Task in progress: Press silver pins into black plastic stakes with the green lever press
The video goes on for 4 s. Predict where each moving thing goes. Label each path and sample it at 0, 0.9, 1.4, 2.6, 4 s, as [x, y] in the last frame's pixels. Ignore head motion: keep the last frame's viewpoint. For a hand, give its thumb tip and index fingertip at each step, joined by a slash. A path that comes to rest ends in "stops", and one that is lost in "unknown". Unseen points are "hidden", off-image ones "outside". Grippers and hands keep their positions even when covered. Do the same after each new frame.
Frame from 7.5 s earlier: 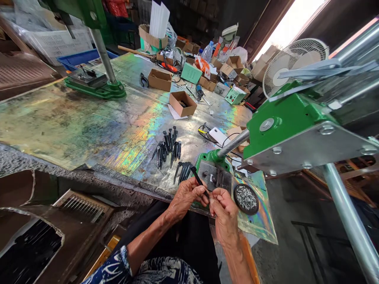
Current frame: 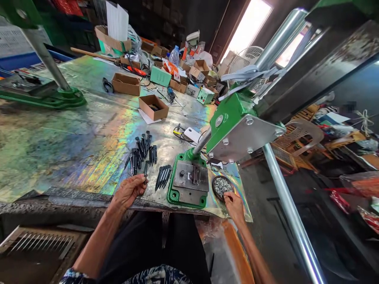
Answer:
black plastic stake: [146, 171] [150, 179] [167, 182] [174, 186] [176, 184]
left hand: [146, 178]/[145, 178] [159, 186]/[155, 182] [176, 188]/[174, 186] [179, 189]/[178, 187] [182, 190]/[183, 187]
right hand: [223, 194]/[223, 195] [222, 191]/[223, 194] [221, 193]/[220, 194] [191, 194]/[190, 198] [188, 197]/[190, 193]

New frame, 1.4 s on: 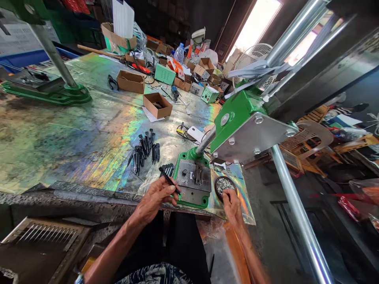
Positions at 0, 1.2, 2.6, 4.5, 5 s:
black plastic stake: [169, 180] [176, 184] [179, 183] [197, 166] [201, 168]
left hand: [178, 187]/[176, 185] [182, 188]/[181, 186] [184, 189]/[186, 186] [196, 171]/[198, 172] [197, 173]/[200, 174]
right hand: [224, 193]/[222, 194] [193, 193]/[192, 197] [190, 197]/[192, 193] unknown

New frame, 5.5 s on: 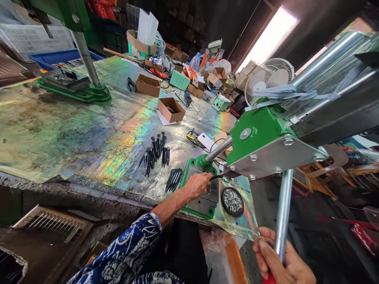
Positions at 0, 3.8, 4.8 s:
black plastic stake: [214, 177] [169, 178] [169, 178]
steel lever of green press: [283, 215] [325, 232] [325, 232]
left hand: [207, 183]/[210, 181] [162, 164]/[160, 163] [170, 183]/[165, 180]

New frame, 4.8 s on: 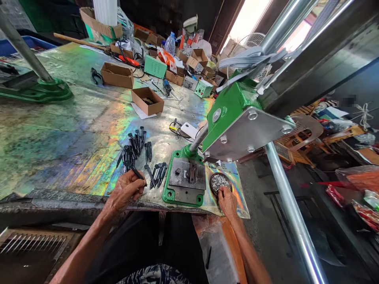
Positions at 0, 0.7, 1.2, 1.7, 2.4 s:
black plastic stake: [136, 172] [164, 183] [164, 187] [170, 189] [167, 195]
small silver pin: hidden hidden hidden [205, 197] [180, 204]
left hand: [147, 181]/[143, 179] [174, 191]/[172, 186] [177, 195]/[174, 191] [180, 194]/[178, 193] [174, 197]/[175, 199]
right hand: [219, 190]/[219, 192] [222, 190]/[222, 194] [222, 189]/[223, 193] [209, 196]/[209, 200] [183, 204]/[182, 209]

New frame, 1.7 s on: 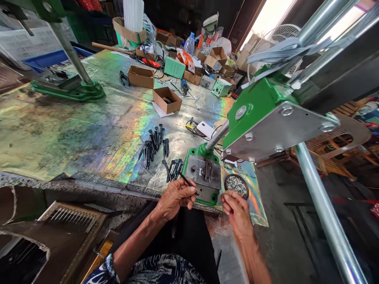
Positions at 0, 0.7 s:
small silver pin: [221, 195] [197, 198]
right hand: [225, 194]/[225, 199] [200, 197]/[199, 203]

